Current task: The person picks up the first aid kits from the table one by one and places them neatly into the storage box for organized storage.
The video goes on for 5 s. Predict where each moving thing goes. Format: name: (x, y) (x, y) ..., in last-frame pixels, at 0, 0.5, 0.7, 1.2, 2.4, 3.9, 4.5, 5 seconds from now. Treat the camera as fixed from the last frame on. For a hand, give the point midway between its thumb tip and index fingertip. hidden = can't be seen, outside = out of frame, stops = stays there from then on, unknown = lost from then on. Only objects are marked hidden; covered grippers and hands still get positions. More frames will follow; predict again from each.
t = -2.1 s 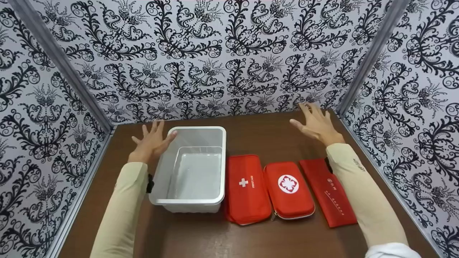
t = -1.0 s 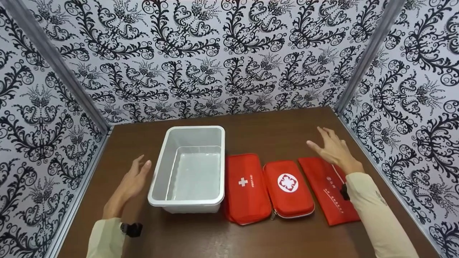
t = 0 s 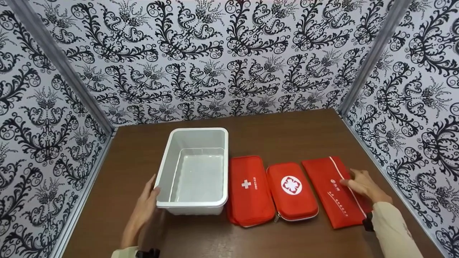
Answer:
flat red first aid pouch with white stripe: (336, 191) (336, 192) (336, 191) (335, 191) (335, 189) (344, 169) (337, 161) (333, 162)
right hand: (347, 175) (347, 182) (350, 184) (346, 186) (347, 178) (359, 159) (353, 149) (348, 150)

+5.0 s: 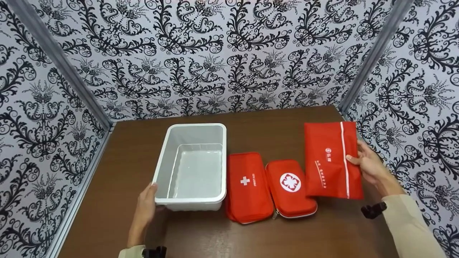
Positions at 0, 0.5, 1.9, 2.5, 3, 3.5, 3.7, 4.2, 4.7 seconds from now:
flat red first aid pouch with white stripe: (333, 160) (327, 158) (307, 157) (299, 156) (293, 153) (286, 152) (283, 151) (276, 150) (270, 150)
right hand: (348, 148) (342, 147) (321, 147) (313, 145) (307, 142) (300, 140) (296, 139) (290, 138) (284, 137)

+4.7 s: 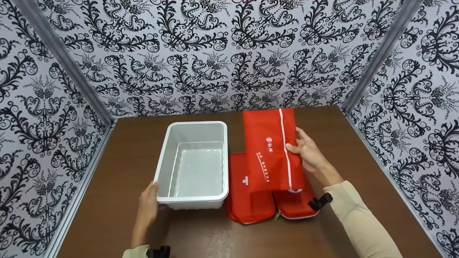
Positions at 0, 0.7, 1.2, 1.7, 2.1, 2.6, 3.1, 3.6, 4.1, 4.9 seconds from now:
flat red first aid pouch with white stripe: (273, 150) (257, 147) (246, 150) (232, 155) (225, 157) (214, 157) (204, 158) (199, 157) (192, 158) (188, 162)
right hand: (287, 137) (273, 133) (261, 136) (247, 141) (240, 143) (230, 144) (221, 145) (215, 143) (207, 144) (203, 149)

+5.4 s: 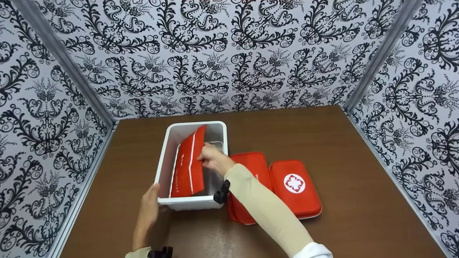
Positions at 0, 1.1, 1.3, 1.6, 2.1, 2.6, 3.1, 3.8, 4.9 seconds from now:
flat red first aid pouch with white stripe: (188, 163) (196, 169) (196, 170) stops
right hand: (199, 153) (204, 155) (204, 156) (202, 156) (206, 150) (212, 151) (220, 160) (246, 165) (280, 171)

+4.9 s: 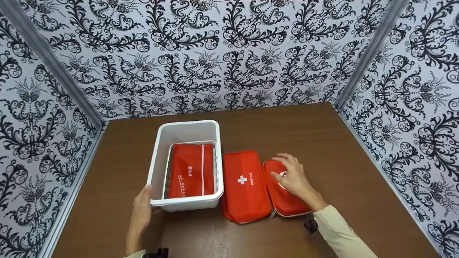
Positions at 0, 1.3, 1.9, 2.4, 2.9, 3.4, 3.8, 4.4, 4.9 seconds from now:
red hard first aid case with round logo: (288, 186) (288, 186) (289, 186) (288, 186) (287, 186) (288, 185) (289, 184) (289, 179) (286, 173)
right hand: (273, 168) (294, 171) (300, 174) (297, 182) (292, 183) (298, 179) (298, 177) (297, 174) (295, 170)

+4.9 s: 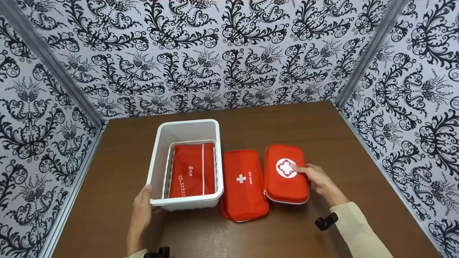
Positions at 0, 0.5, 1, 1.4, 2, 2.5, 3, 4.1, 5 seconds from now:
red hard first aid case with round logo: (286, 173) (278, 167) (271, 164) (262, 163) (248, 160) (236, 159) (225, 158) (196, 155) (185, 156)
right hand: (295, 169) (288, 163) (281, 160) (273, 158) (260, 156) (248, 154) (237, 153) (208, 151) (195, 150)

